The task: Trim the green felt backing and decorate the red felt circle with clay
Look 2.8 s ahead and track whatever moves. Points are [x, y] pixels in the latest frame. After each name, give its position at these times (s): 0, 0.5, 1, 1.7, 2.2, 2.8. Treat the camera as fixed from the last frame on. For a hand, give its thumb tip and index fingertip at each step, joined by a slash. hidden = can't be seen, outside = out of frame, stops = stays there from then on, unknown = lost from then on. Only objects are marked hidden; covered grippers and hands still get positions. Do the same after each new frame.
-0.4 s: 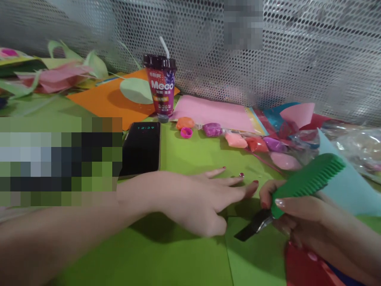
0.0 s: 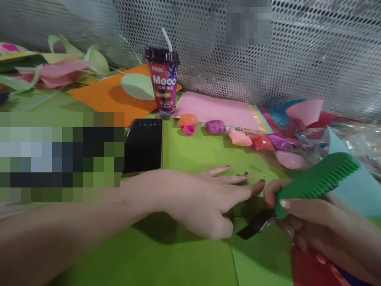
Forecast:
green utility knife: [307, 186] [306, 185] [301, 185] [295, 184] stops
left hand: [233, 228]/[261, 181] [232, 227]/[260, 183] [243, 228]/[258, 175] stops
right hand: [275, 199]/[266, 200] [271, 204]/[258, 195] unknown

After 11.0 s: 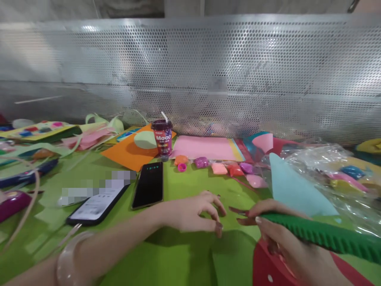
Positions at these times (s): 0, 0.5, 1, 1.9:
green utility knife: [310, 231] [260, 252] [296, 267] [282, 275]
green felt backing with red circle: [289, 262] [316, 263] [324, 264] [309, 257]
left hand: [222, 229]/[219, 237] [221, 276]/[223, 227] [220, 253]/[217, 234] [215, 250]/[221, 235]
right hand: [233, 229]/[229, 224] [237, 223]/[229, 225] [255, 240]/[246, 237] [248, 264]/[240, 263]

